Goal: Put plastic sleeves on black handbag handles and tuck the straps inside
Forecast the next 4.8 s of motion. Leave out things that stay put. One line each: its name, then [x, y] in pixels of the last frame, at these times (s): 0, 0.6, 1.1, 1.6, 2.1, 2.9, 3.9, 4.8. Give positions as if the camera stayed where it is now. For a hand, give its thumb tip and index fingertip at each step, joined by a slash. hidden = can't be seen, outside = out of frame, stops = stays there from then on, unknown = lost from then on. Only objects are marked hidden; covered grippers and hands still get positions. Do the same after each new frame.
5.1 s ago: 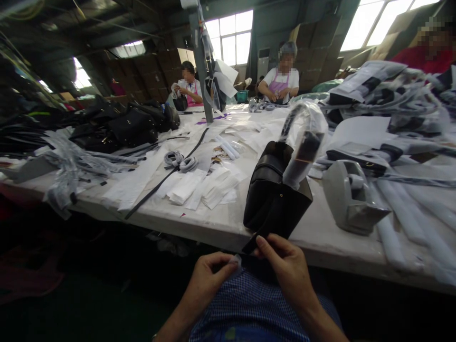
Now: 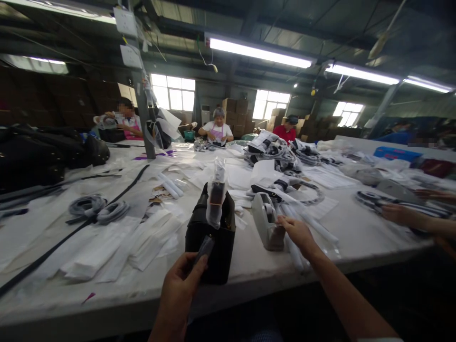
black handbag: [211, 234] [210, 234] [210, 233] [209, 231] [208, 232] [209, 232] [200, 240] [191, 244]
clear plastic sleeve: [202, 254] [203, 255] [201, 259] [200, 264] [201, 262] [204, 264] [206, 278] [196, 279]
piece of clear tape: hidden hidden [271, 249] [207, 251] [209, 265] [209, 264] hidden hidden
right hand: [279, 215]/[278, 222] [290, 228]/[286, 229] [271, 249]/[271, 251] [207, 251]/[211, 266] [213, 263]/[210, 265] [212, 267]/[212, 269] [201, 270]/[204, 273] [215, 276]/[213, 272]

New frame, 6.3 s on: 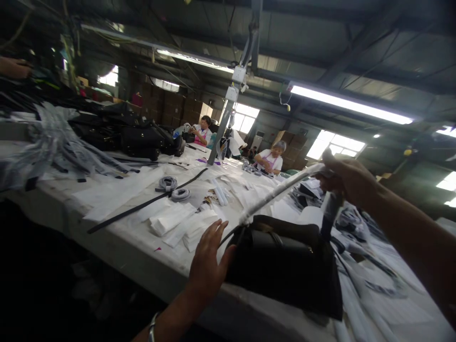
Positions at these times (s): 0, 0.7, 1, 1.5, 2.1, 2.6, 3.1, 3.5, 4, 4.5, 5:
black handbag: [281, 266] [267, 261] [273, 260] [276, 261] [279, 258] [277, 260] [273, 259] [273, 260] [272, 260] [273, 258] [276, 253]
clear plastic sleeve: hidden hidden hidden [181, 223] [221, 265] [237, 279] [200, 313] [201, 311] [200, 311] [236, 289] [250, 290]
left hand: [231, 247]/[229, 227] [252, 305]/[250, 306] [199, 231]/[200, 229] [187, 220]/[186, 223] [227, 269]/[227, 269] [244, 284]/[240, 284] [216, 308]/[210, 298] [212, 306]/[207, 303] [212, 309]/[208, 301] [250, 290]/[248, 287] [269, 265]/[264, 265]
right hand: [331, 147]/[311, 175] [256, 298]/[247, 293] [255, 282]/[244, 285] [261, 287]/[249, 289] [257, 281]/[241, 279] [255, 284]/[242, 286] [264, 274]/[257, 269] [263, 270]/[258, 266] [258, 272]/[253, 268] [262, 282]/[250, 303] [263, 279]/[254, 283]

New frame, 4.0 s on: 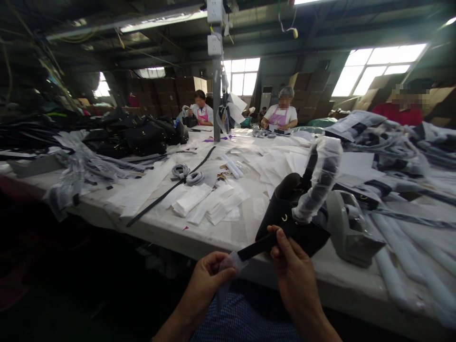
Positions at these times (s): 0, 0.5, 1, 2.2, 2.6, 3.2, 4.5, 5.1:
clear plastic sleeve: [228, 272] [259, 250] [273, 249] [272, 236] [265, 256] [278, 237] [278, 237] [279, 241]
piece of clear tape: hidden hidden hidden hidden hidden hidden [313, 252] [286, 246]
left hand: [238, 270]/[234, 263] [273, 250]/[272, 247] [289, 224]/[286, 225] [273, 253]/[283, 241] [252, 259]/[255, 254] [286, 241]/[276, 238] [284, 242]/[276, 237] [280, 243]/[278, 243]
right hand: [278, 232]/[273, 229] [285, 241]/[276, 260] [285, 238]/[278, 242] [278, 228]/[282, 252] [280, 227]/[281, 249] [385, 229]/[382, 227] [322, 252]/[314, 261] [290, 245]/[282, 248]

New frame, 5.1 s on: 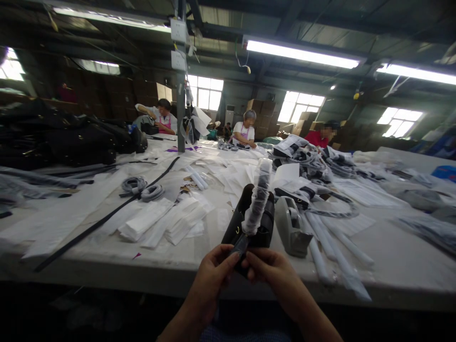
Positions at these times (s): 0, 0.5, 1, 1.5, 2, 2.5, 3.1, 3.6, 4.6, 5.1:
black handbag: [249, 226] [249, 226] [249, 228] [251, 226] [247, 231] [266, 236] [253, 201] [250, 217] [257, 212] [258, 212]
clear plastic sleeve: [238, 250] [238, 256] [240, 257] [235, 270] [243, 254] [229, 228] [211, 196] [215, 219] hidden hidden
left hand: [238, 252]/[238, 252] [239, 250]/[240, 265] [241, 252]/[241, 272] [237, 252]/[240, 270] [242, 259]/[242, 275] [216, 228]/[215, 215] [212, 217]/[204, 201] [219, 222]/[219, 214] [260, 179]/[260, 178] [162, 183]/[159, 182]
right hand: [247, 252]/[241, 256] [240, 250]/[238, 258] [240, 250]/[239, 262] [240, 244]/[221, 248] [284, 209]/[274, 198] [275, 111]/[279, 124] [271, 125]/[285, 140] [288, 139]/[271, 148] [263, 138]/[257, 140] unknown

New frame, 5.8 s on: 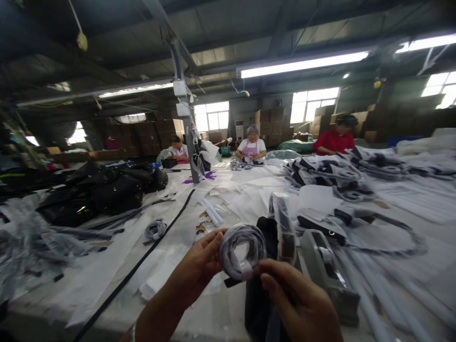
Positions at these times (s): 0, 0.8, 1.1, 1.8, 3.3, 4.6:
black handbag: [269, 285] [269, 285] [294, 293] [301, 304] [261, 274] [263, 283]
coiled strap wrapped in plastic: [242, 252] [287, 236] [278, 223] [277, 221] [235, 219] [249, 212]
left hand: [224, 234]/[233, 232] [277, 222]/[279, 220] [295, 221]/[291, 216] [292, 224]/[293, 227] [248, 221]/[239, 216] [255, 214]/[255, 210]
right hand: [267, 277]/[261, 265] [303, 246]/[303, 245] [293, 227]/[285, 227] [297, 229]/[288, 228] [299, 269]/[293, 271] [299, 244]/[290, 243]

